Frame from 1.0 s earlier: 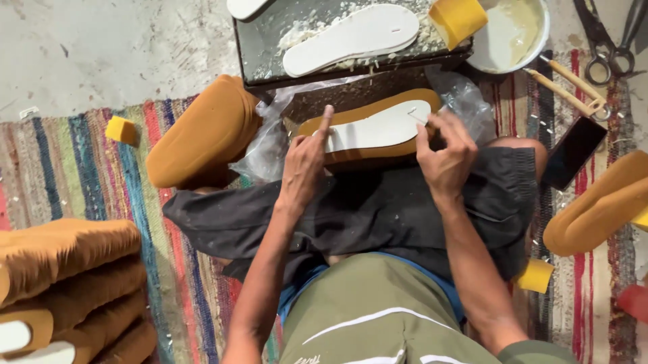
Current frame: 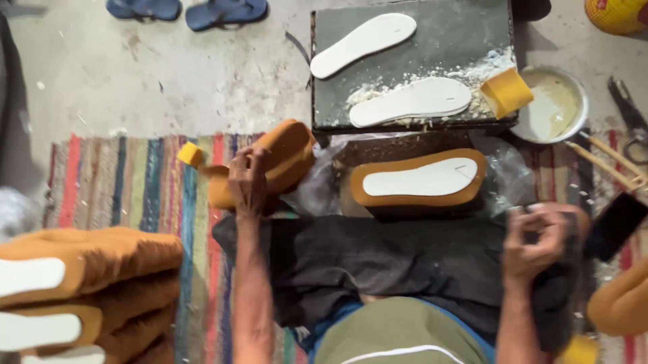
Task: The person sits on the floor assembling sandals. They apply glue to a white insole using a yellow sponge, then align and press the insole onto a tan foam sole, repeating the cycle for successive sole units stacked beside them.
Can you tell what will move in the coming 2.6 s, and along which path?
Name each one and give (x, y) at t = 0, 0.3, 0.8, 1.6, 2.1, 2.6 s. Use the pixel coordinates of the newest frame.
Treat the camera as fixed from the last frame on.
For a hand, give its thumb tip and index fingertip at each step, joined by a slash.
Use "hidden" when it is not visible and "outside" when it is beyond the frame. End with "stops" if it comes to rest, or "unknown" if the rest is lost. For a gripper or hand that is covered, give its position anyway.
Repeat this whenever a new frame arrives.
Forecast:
tan foam sole: (255, 162) (386, 239) (413, 173) (405, 175) stops
left hand: (259, 162)/(260, 150) (367, 247)/(387, 233) (354, 179)/(348, 169) (341, 183)/(338, 175) (337, 183)/(329, 175) (306, 177)/(304, 178)
right hand: (522, 210)/(532, 217) (403, 244)/(405, 225) (460, 164)/(464, 156) (452, 157)/(459, 153) (503, 180)/(503, 179) (521, 183)/(513, 182)

